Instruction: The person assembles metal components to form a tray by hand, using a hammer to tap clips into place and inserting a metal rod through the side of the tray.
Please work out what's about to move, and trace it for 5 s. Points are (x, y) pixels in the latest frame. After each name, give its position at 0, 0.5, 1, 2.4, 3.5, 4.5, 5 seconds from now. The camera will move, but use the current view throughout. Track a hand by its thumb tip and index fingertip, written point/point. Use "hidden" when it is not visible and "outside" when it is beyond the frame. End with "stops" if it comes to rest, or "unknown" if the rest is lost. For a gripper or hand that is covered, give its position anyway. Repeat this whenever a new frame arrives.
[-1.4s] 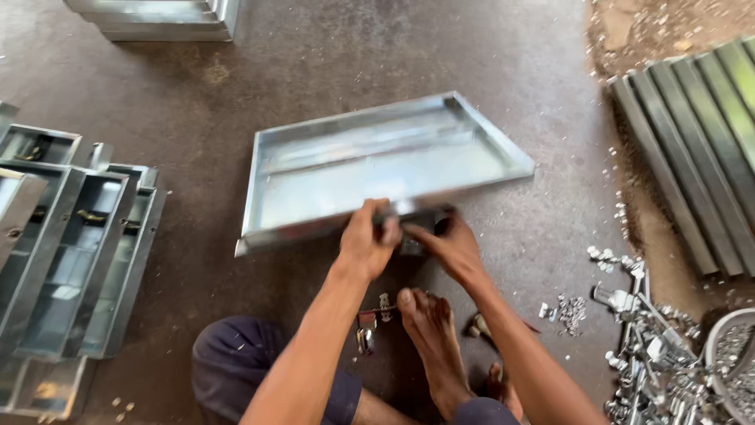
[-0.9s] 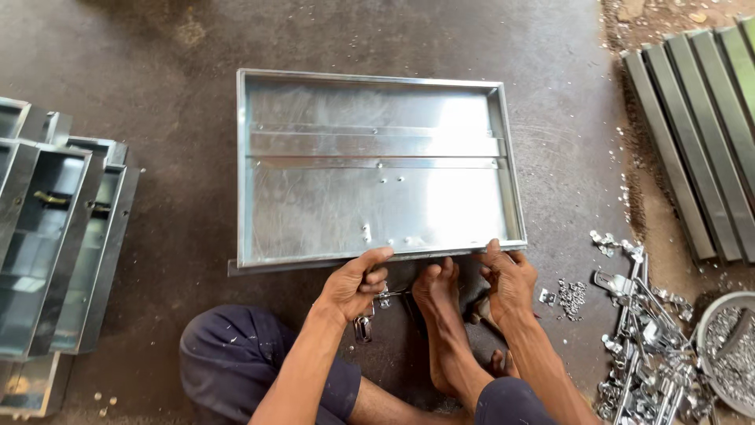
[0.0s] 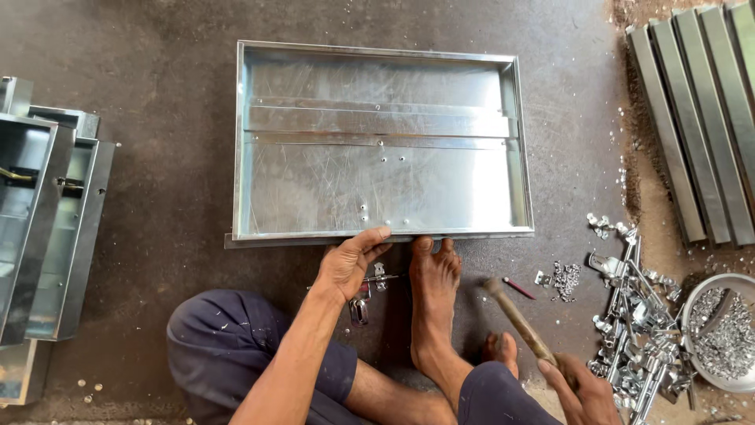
shallow sheet-metal tray: (380, 144) (374, 144) (379, 137) (412, 119) (435, 134) (449, 124) (449, 124)
wooden-handled hammer: (525, 328) (451, 256) (608, 330) (522, 170) (469, 254) (535, 306) (535, 306)
left hand: (378, 229)/(380, 226) (381, 232)/(378, 224) (383, 234)/(381, 227) (407, 215)/(378, 190) (399, 223)/(390, 209) (549, 270)/(570, 267) (544, 268)/(552, 266)
right hand: (542, 364)/(556, 351) (481, 302)/(479, 311) (497, 341)/(504, 339) (492, 243)/(510, 244) (494, 312)/(495, 305) (570, 302)/(574, 292) (578, 258)/(581, 255)

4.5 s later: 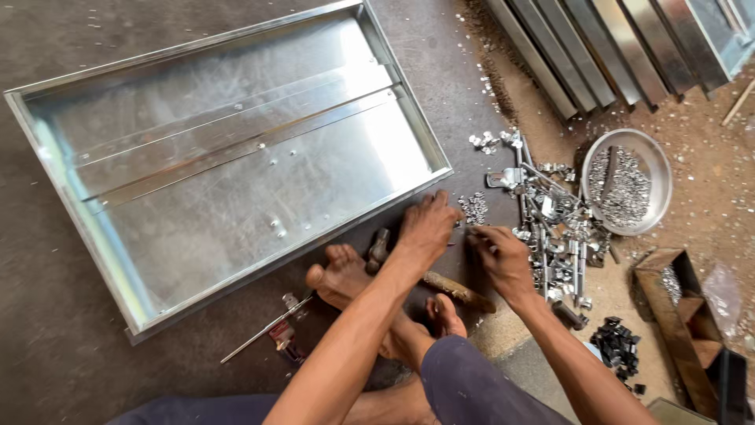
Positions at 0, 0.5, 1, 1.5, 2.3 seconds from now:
left hand: (446, 223)/(461, 211) (438, 226)/(444, 220) (421, 235)/(420, 227) stops
right hand: (475, 242)/(475, 230) (464, 200)/(467, 196) (438, 234)/(435, 228) (439, 237)/(438, 230) (441, 239)/(442, 234)

